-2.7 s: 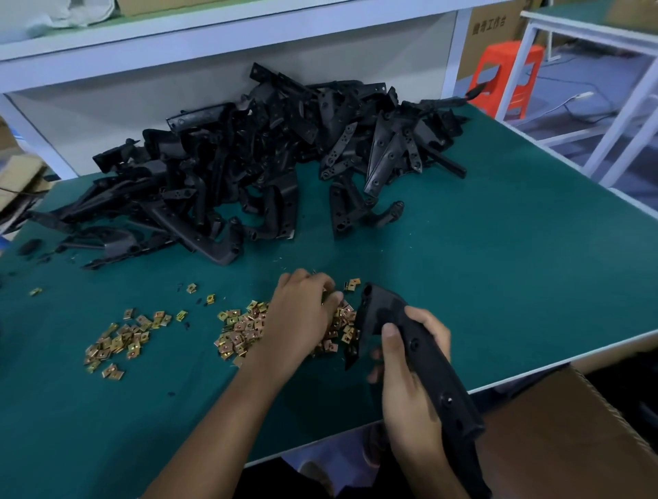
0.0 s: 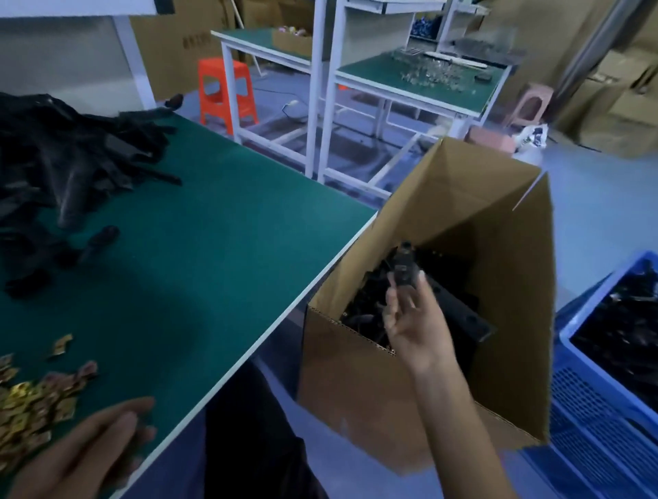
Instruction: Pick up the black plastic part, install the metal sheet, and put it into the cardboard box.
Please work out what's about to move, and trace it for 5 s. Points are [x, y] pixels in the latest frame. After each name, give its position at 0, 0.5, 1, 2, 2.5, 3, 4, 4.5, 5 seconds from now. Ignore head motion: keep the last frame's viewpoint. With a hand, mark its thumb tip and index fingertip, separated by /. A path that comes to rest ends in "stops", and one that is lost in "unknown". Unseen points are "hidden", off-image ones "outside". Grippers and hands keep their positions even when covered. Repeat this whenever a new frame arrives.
black angled plastic part: [26, 264] [26, 264] outside [176, 345] [129, 367] [112, 372] [118, 373] [109, 371] [126, 363]

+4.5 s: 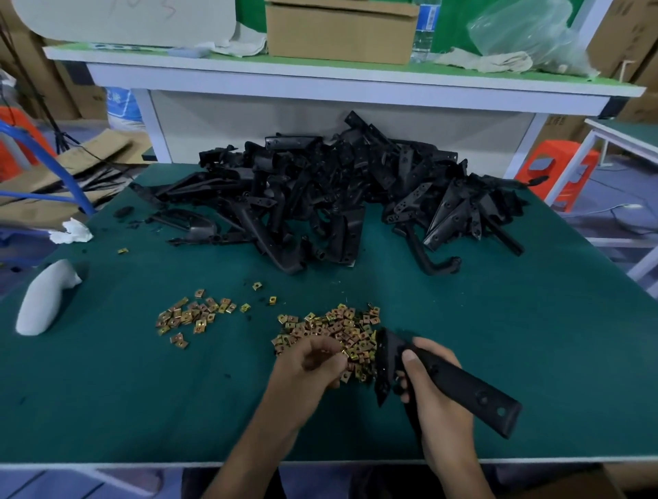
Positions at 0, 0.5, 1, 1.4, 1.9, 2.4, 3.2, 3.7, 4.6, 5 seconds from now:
black angled plastic part: [440, 374] [447, 378] [443, 377] [445, 376] [447, 378] [448, 378] [474, 380] [463, 379] [552, 479] hidden
small brass metal clip: [343, 353] [368, 372] [377, 380] [381, 391] hidden hidden [423, 376] [407, 387] [463, 460] hidden
small brass metal clip: hidden hidden hidden hidden hidden hidden [383, 352] [386, 352] [461, 419] hidden
left hand: [341, 357]/[345, 352] [363, 376]/[369, 368] [378, 390]/[374, 375] [385, 403]/[382, 377] [366, 354]/[370, 358] [340, 316]/[340, 316] [382, 362]/[385, 349] [387, 360]/[384, 347] [412, 386]/[417, 380] [442, 413]/[456, 412]
right hand: [410, 355]/[415, 342] [413, 358]/[416, 338] [407, 360]/[410, 340] [403, 359]/[402, 343] [409, 362]/[413, 343] [412, 359]/[416, 341] [435, 355]/[428, 340] [426, 358]/[420, 341] [499, 467]/[505, 423] outside

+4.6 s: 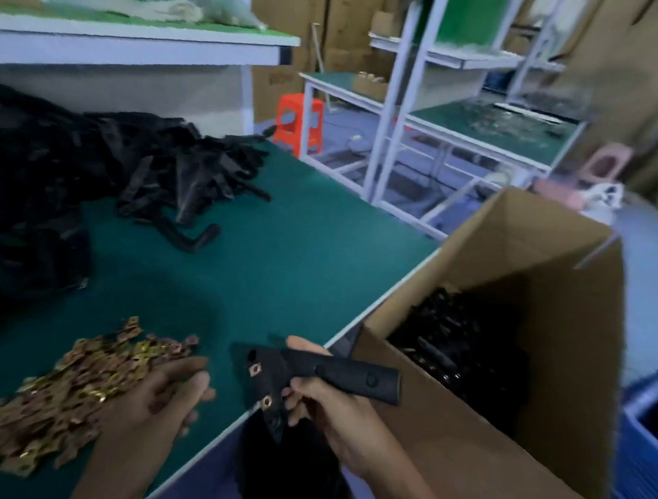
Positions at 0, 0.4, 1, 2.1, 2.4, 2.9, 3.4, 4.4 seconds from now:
black angled plastic part: [183, 241] [183, 241] [183, 241] [197, 254] [216, 249] [223, 273] [237, 278] [239, 324]
left hand: [200, 372]/[203, 363] [237, 376]/[248, 367] [148, 399]/[157, 387] [108, 413]/[118, 400] [106, 341]/[119, 331] [128, 309]/[130, 313] [93, 328]/[99, 308] [91, 372]/[93, 371]
right hand: [294, 386]/[289, 349] [485, 347]/[470, 349] [206, 216]/[216, 219] [217, 275]/[231, 256] [224, 274]/[236, 255] [226, 292]/[242, 279] [223, 306]/[223, 309] [206, 329]/[204, 309]

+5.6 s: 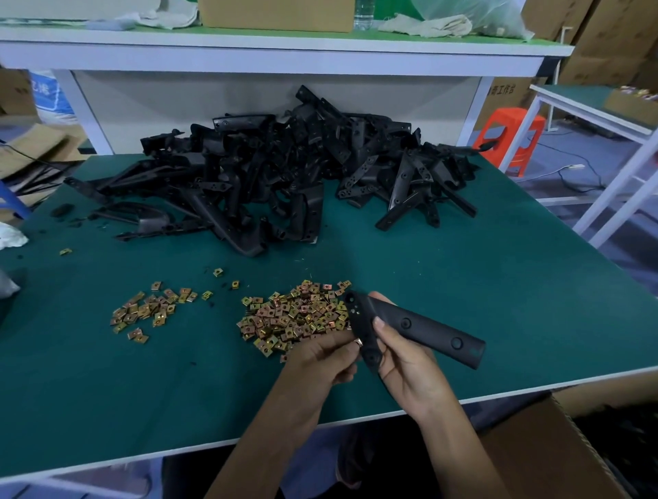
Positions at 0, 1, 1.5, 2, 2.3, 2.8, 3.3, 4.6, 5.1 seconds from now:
black angled plastic part: [411, 326] [416, 324] [421, 325] [420, 323] [420, 324] [421, 323] [419, 324] [523, 393] hidden
small brass metal clip: [358, 343] [368, 336] [374, 333] [373, 333] [374, 334] [375, 332] [373, 334] [458, 393] hidden
small brass metal clip: hidden hidden hidden hidden hidden [340, 291] [361, 301] [455, 355] hidden
left hand: [356, 349]/[370, 338] [360, 341]/[366, 348] [321, 293]/[318, 283] [325, 280]/[324, 282] [328, 285]/[327, 286] [330, 293]/[340, 286] [360, 306]/[370, 302] [390, 337]/[400, 325] [396, 349]/[406, 348]
right hand: [371, 323]/[365, 296] [379, 318]/[374, 290] [383, 315]/[376, 289] [383, 314]/[376, 288] [383, 315]/[376, 290] [384, 313]/[376, 288] [383, 315]/[376, 289] [469, 380]/[479, 390] [645, 415]/[632, 408]

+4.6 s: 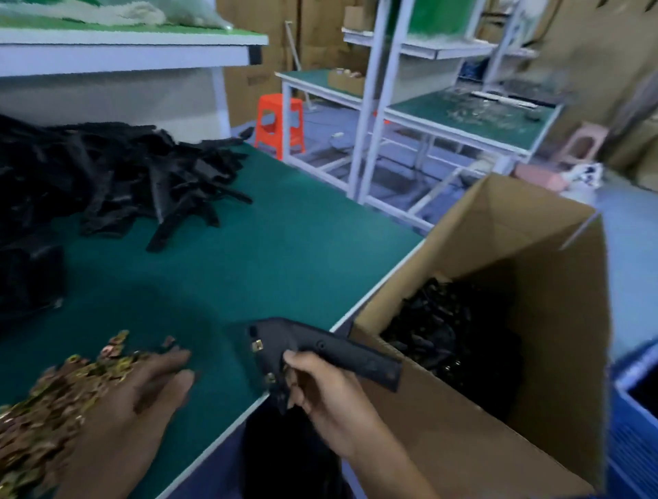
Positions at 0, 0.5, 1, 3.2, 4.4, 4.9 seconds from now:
black angled plastic part: [177, 219] [177, 219] hidden [267, 356] [242, 332] [245, 329]
left hand: [187, 367]/[192, 348] [196, 375]/[206, 368] unknown
right hand: [278, 359]/[285, 364] [403, 306]/[396, 306] unknown

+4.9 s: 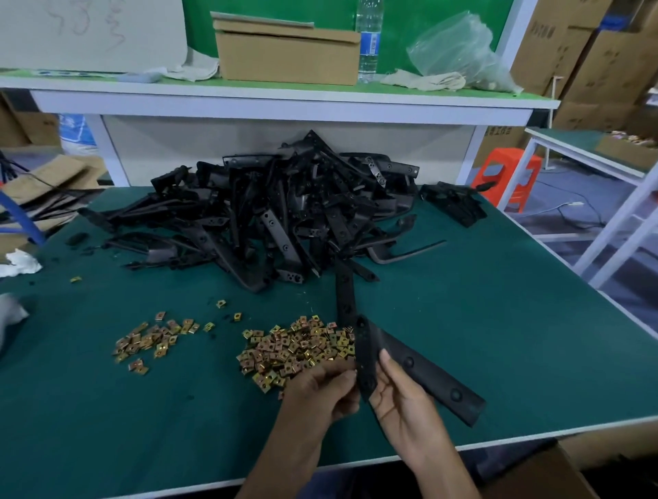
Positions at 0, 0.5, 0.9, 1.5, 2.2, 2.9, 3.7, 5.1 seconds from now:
black angled plastic part: [411, 365] [406, 365] [404, 362] [409, 362] [412, 362] [408, 365] [394, 364] hidden
small brass metal clip: [356, 372] [357, 372] [358, 371] [359, 370] [363, 370] [361, 377] [350, 394] hidden
small brass metal clip: hidden hidden hidden hidden [347, 329] [346, 340] [338, 362] hidden
left hand: [351, 378]/[360, 372] [350, 372]/[357, 365] [343, 347]/[351, 357] [316, 314]/[316, 312] [341, 335]/[346, 328] [350, 348]/[348, 326] [345, 364]/[349, 327] [340, 398]/[356, 386]
right hand: [378, 357]/[359, 347] [370, 361]/[355, 350] [370, 355]/[356, 345] [374, 354]/[358, 343] [376, 352]/[357, 344] [371, 360]/[355, 352] [357, 369]/[352, 352] [388, 296]/[375, 277]

